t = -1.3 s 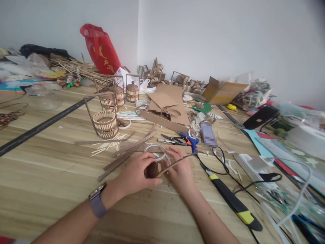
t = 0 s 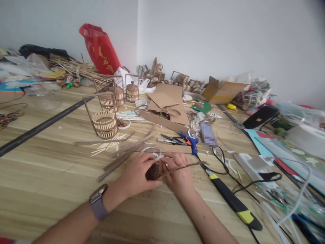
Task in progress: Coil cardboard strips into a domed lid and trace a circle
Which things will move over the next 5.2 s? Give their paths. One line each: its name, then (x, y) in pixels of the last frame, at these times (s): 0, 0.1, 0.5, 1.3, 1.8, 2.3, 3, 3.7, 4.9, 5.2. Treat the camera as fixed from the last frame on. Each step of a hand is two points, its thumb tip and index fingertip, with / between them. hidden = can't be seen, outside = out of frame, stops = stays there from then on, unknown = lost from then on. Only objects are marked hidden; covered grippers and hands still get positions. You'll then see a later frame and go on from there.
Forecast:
coiled brown cardboard strip: (154, 171) (154, 172) (155, 173) (156, 175) (157, 177) (158, 177) (158, 177) (158, 177) (153, 167) (154, 167)
thin white tape roll: (151, 155) (151, 154) (151, 155) (154, 157) (155, 157) (155, 157) (156, 156) (155, 156) (148, 144) (147, 144)
left hand: (158, 183)/(160, 165) (159, 184)/(160, 167) (159, 185)/(159, 168) (162, 187)/(159, 171) (163, 187)/(161, 171) (164, 186)/(162, 172) (164, 184)/(163, 171) (164, 183)/(164, 171) (156, 173)/(156, 159) (160, 175)/(160, 157)
right hand: (164, 161)/(160, 161) (165, 160)/(159, 158) (163, 160)/(159, 162) (166, 162)/(164, 164) (166, 160)/(164, 162) (167, 159)/(165, 161) (168, 158)/(166, 160) (168, 157)/(166, 159) (178, 148)/(179, 150) (170, 157)/(168, 159)

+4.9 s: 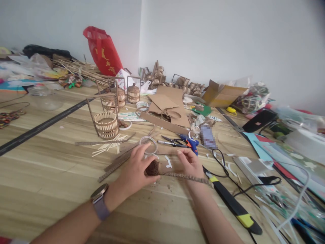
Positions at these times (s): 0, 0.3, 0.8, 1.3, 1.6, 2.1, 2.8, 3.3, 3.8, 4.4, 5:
coiled brown cardboard strip: (153, 168) (154, 169) (155, 170) (155, 170) (155, 170) (155, 171) (155, 172) (156, 173) (157, 172) (159, 174) (156, 169)
small piece of white tape: hidden (168, 161) (165, 162) (165, 162) (165, 162) (164, 162) (161, 163) (161, 163) hidden hidden (161, 166)
left hand: (156, 174)/(156, 160) (160, 176)/(160, 158) (161, 179)/(160, 165) (161, 177)/(161, 167) (159, 179)/(160, 167) (160, 178)/(161, 167) (159, 179)/(161, 169) (157, 177)/(159, 169) (154, 175)/(156, 174) (155, 178)/(165, 159) (156, 172)/(162, 161)
right hand: (178, 150)/(179, 152) (170, 159)/(168, 161) (166, 162)/(160, 156) (165, 164)/(158, 156) (165, 163)/(157, 157) (162, 166)/(158, 158) (161, 166)/(161, 163) (161, 164)/(161, 164) (161, 166)/(162, 155) (162, 163)/(159, 158) (158, 176)/(161, 156)

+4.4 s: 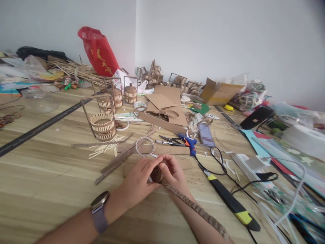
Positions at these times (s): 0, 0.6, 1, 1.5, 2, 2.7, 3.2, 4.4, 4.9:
coiled brown cardboard strip: (157, 174) (154, 170) (153, 167) (153, 168) (153, 166) (153, 165) (156, 170) (151, 166) (152, 167)
small piece of white tape: hidden (159, 166) (157, 165) (157, 165) (159, 166) (161, 169) (160, 167) (155, 158) (158, 163)
left hand: (154, 178)/(163, 159) (154, 172)/(160, 161) (148, 171)/(158, 159) (149, 166)/(158, 159) (152, 167)/(160, 161) (153, 167)/(161, 163) (150, 169)/(161, 163) (150, 173)/(154, 156) (149, 172)/(155, 157)
right hand: (160, 163)/(157, 159) (156, 177)/(159, 156) (161, 162)/(159, 164) (158, 166)/(159, 170) (160, 169)/(163, 172) (162, 171)/(164, 173) (158, 171)/(164, 177) (157, 167)/(151, 162) (157, 167)/(151, 157)

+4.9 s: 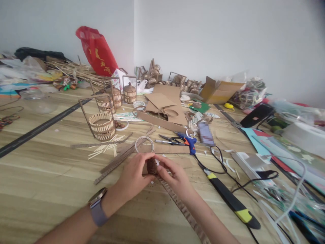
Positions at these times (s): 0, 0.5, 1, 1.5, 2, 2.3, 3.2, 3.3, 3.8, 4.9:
left hand: (149, 171)/(154, 156) (151, 170)/(157, 161) (150, 170)/(157, 162) (149, 170)/(156, 162) (148, 170)/(156, 162) (148, 170)/(156, 162) (150, 171)/(155, 162) (150, 171)/(156, 163) (149, 173)/(157, 160) (146, 169)/(154, 156)
right hand: (157, 167)/(151, 157) (160, 165)/(160, 169) (160, 165)/(158, 170) (160, 165)/(157, 169) (160, 164)/(156, 169) (161, 164)/(156, 168) (160, 165)/(158, 169) (160, 165)/(159, 171) (166, 163)/(164, 168) (164, 159)/(158, 160)

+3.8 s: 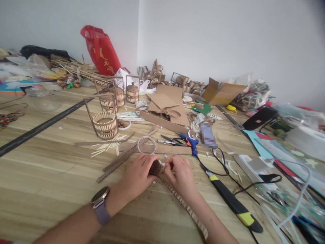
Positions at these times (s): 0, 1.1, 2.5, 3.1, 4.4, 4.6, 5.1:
left hand: (151, 172)/(160, 160) (148, 168)/(156, 156) (150, 164)/(158, 158) (150, 165)/(162, 161) (151, 167)/(158, 156) (151, 169)/(161, 158) (152, 170)/(157, 152)
right hand: (169, 163)/(167, 168) (166, 160)/(161, 160) (164, 161)/(164, 168) (162, 163)/(164, 173) (158, 164)/(164, 176) stops

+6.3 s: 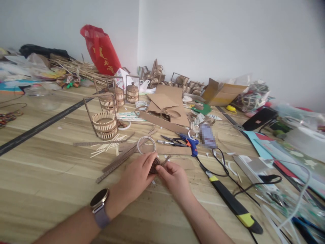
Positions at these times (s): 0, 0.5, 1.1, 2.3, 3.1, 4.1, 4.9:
coiled brown cardboard strip: (155, 165) (155, 166) (155, 164) (156, 167) (157, 166) (153, 165) (145, 152)
left hand: (151, 170)/(159, 155) (150, 170)/(159, 156) (153, 161)/(155, 153) (149, 169)/(160, 162) (152, 168)/(161, 157) (154, 169)/(160, 158) (150, 158)/(146, 143)
right hand: (156, 165)/(165, 177) (156, 165)/(166, 176) (159, 165)/(166, 175) (157, 167)/(163, 179) (155, 167)/(161, 179) (159, 163)/(157, 174) (158, 169)/(154, 168)

